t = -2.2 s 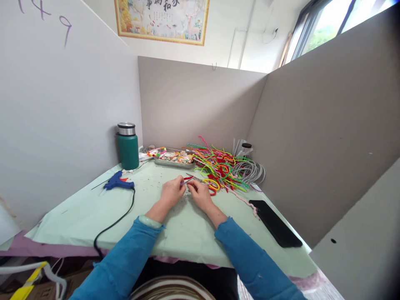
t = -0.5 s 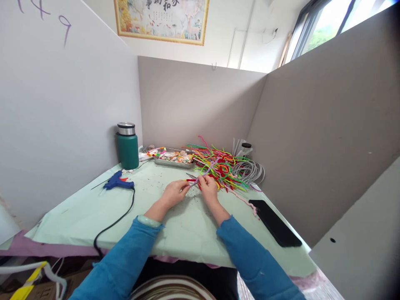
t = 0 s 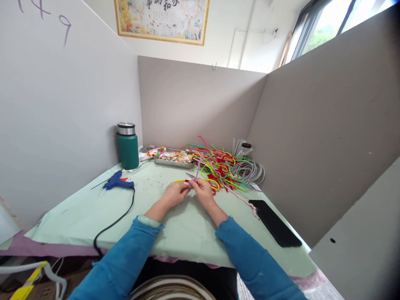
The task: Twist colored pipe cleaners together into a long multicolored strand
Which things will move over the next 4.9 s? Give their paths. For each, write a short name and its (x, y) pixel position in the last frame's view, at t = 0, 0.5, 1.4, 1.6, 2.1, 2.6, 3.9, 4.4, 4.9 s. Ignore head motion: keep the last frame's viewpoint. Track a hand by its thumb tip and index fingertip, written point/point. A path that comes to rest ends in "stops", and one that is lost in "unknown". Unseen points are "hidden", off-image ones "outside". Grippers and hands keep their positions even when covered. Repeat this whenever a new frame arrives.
left hand: (190, 189)/(190, 193) (188, 189)/(189, 190) (188, 191)/(188, 195) (188, 189)/(188, 195) (188, 188)/(188, 192) (188, 187)/(188, 190) (187, 187)/(188, 191) (185, 183)/(186, 187) (187, 184)/(186, 185)

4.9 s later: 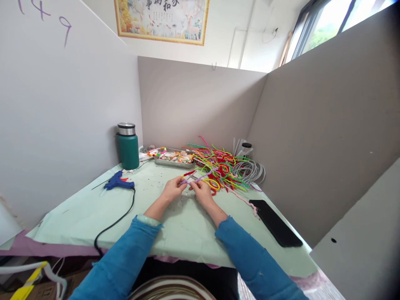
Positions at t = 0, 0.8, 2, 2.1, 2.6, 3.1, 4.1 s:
left hand: (187, 184)/(186, 185) (187, 183)/(185, 186) (188, 189)/(186, 193) (189, 190)/(186, 194) (191, 193)/(190, 197) (188, 188)/(191, 190) (186, 182)/(187, 184)

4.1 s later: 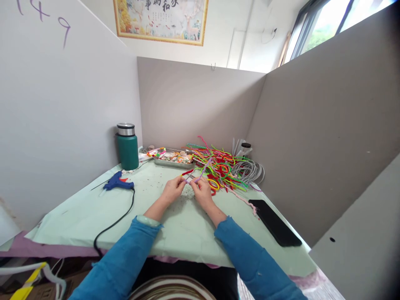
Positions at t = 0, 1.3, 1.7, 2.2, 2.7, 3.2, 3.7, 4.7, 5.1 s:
left hand: (186, 183)/(186, 184) (189, 186)/(188, 189) (190, 188)/(189, 190) (187, 182)/(187, 186) (187, 183)/(186, 185) (188, 183)/(186, 187) (189, 188)/(187, 191) (190, 188)/(186, 194) (186, 182)/(186, 184)
right hand: (192, 182)/(191, 184) (194, 179)/(194, 186) (195, 178)/(197, 186) (194, 180)/(193, 185) (189, 183)/(192, 190) (197, 179)/(196, 182) (200, 179)/(197, 180) (191, 183)/(189, 187) (193, 184)/(191, 188)

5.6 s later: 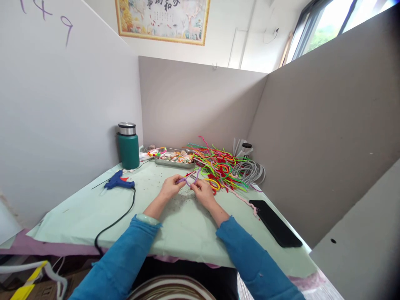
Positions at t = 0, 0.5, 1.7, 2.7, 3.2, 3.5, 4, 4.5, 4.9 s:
left hand: (187, 182)/(185, 183) (186, 180)/(183, 183) (188, 190)/(187, 192) (188, 187)/(188, 190) (188, 183)/(188, 185) (187, 183)/(186, 183) (188, 183)/(184, 186) (188, 190)/(186, 193) (189, 193)/(187, 195)
right hand: (193, 185)/(194, 190) (196, 181)/(194, 185) (194, 179)/(192, 181) (200, 177)/(197, 181) (198, 178)/(196, 183) (196, 180)/(196, 187) (196, 181)/(197, 187) (199, 178)/(199, 185) (194, 179)/(191, 185)

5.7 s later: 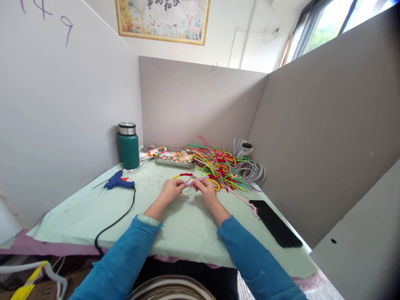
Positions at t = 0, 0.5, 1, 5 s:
right hand: (196, 181)/(192, 184) (198, 179)/(194, 183) (196, 180)/(194, 185) (167, 160)/(163, 160)

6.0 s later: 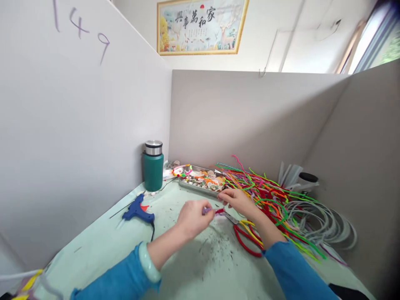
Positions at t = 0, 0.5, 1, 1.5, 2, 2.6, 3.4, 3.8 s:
multicolored pipe cleaner strand with a lavender end: (216, 212) (220, 220) (217, 219) (222, 233) (215, 220) (216, 220) (216, 221) (216, 226)
left hand: (212, 211)/(211, 213) (216, 221)/(216, 220) (213, 225)/(212, 223) (220, 238)/(219, 234) (214, 228)/(216, 225) (215, 227)/(213, 234) (214, 229)/(211, 232) (215, 235)/(212, 235)
right hand: (220, 195)/(218, 201) (225, 222)/(221, 219) (227, 223)/(227, 225) (229, 222)/(227, 221) (228, 224)/(228, 215) (218, 229)/(217, 232) (228, 224)/(224, 223) (224, 222)/(223, 226)

